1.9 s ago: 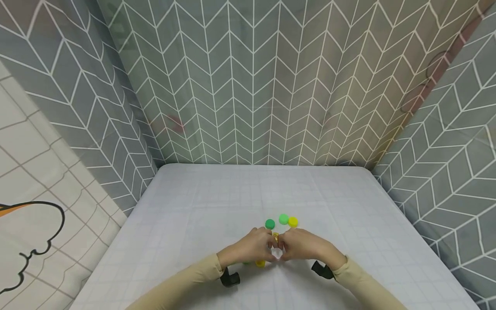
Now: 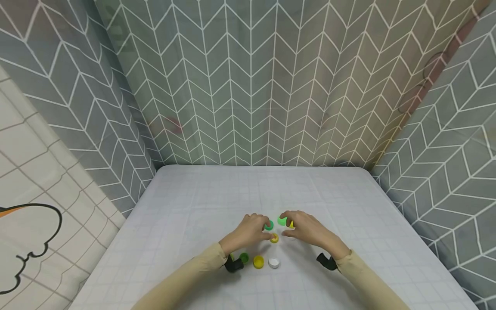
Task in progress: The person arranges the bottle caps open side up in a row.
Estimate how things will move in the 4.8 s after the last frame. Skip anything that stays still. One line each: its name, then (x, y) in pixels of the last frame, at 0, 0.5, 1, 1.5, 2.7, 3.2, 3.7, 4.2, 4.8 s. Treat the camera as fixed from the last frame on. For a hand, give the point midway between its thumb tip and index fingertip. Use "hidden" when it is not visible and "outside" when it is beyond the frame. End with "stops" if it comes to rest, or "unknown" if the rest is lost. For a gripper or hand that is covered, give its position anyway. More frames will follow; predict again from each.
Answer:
golden yellow bottle cap: (274, 239) (274, 239) (274, 236) (273, 234) (277, 219) (279, 218) (277, 219) (278, 222) (284, 233)
left hand: (271, 236) (270, 240) (271, 241) (272, 239) (276, 224) (278, 222) (276, 226) (278, 225) (282, 239)
right hand: (281, 229) (279, 236) (275, 240) (274, 237) (276, 223) (276, 222) (276, 222) (278, 226) (286, 237)

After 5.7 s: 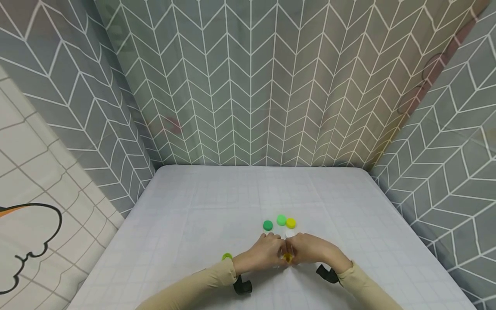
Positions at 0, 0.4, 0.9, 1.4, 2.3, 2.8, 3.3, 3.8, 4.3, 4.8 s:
dark green bottle cap: (267, 226) (267, 226) (267, 226) (267, 226) (267, 226) (268, 225) (268, 224) (270, 221) (273, 218) (278, 218)
left hand: (287, 264) (287, 264) (278, 241) (268, 225) (266, 223) (265, 230) (266, 229) (268, 225) (272, 221) (277, 222)
right hand: (290, 264) (289, 263) (284, 239) (278, 224) (271, 223) (270, 231) (269, 228) (271, 224) (272, 222) (278, 222)

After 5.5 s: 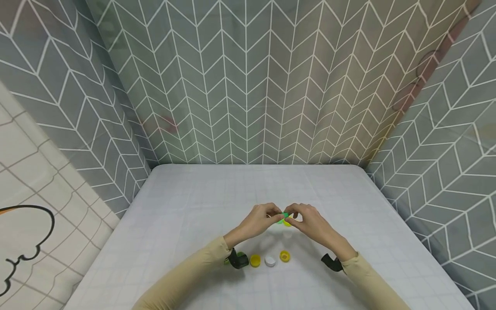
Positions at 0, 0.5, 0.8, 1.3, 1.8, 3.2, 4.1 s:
dark green bottle cap: (285, 215) (285, 219) (289, 225) (301, 250) stops
left hand: (283, 218) (286, 223) (291, 231) (300, 255) (300, 264) (282, 229) (285, 233)
right hand: (284, 220) (287, 222) (291, 231) (304, 253) (304, 262) (292, 224) (290, 232)

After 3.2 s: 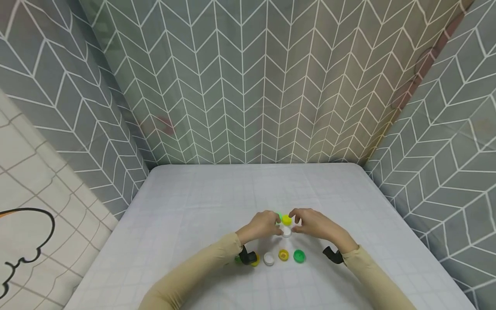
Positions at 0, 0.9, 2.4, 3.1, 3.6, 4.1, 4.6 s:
white bottle cap: (286, 231) (287, 231) (290, 224) (294, 223) (293, 220) (297, 221) (305, 224)
left hand: (280, 231) (284, 235) (289, 228) (291, 226) (291, 224) (296, 223) (304, 227)
right hand: (291, 226) (288, 234) (291, 228) (295, 225) (295, 224) (298, 225) (306, 228)

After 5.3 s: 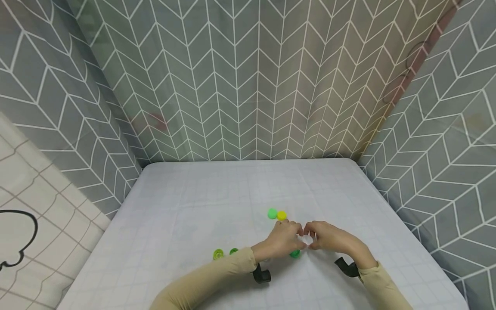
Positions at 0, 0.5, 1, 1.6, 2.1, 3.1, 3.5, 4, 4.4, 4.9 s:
left hand: (304, 244) (302, 254) (303, 249) (288, 224) (278, 216) (276, 222) (279, 222) (281, 218) stops
right hand: (307, 246) (308, 253) (304, 251) (293, 223) (286, 217) (282, 222) (282, 223) (283, 219) (284, 217) (285, 214)

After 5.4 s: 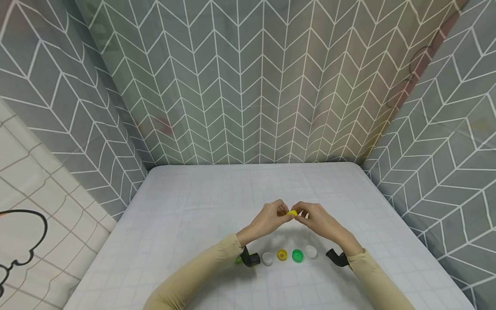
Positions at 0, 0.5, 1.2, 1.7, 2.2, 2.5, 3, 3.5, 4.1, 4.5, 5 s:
bright yellow bottle cap: (293, 213) (297, 216) (317, 223) (326, 239) (325, 247) (324, 247) (323, 248) (323, 248) (323, 248) (323, 248) hidden
left hand: (291, 217) (297, 219) (316, 228) (324, 245) (321, 253) (320, 253) (309, 241) (285, 224) (273, 214) (269, 217) (270, 227)
right hand: (292, 217) (299, 219) (319, 228) (327, 245) (326, 253) (324, 254) (309, 240) (289, 224) (275, 215) (273, 214) (271, 221)

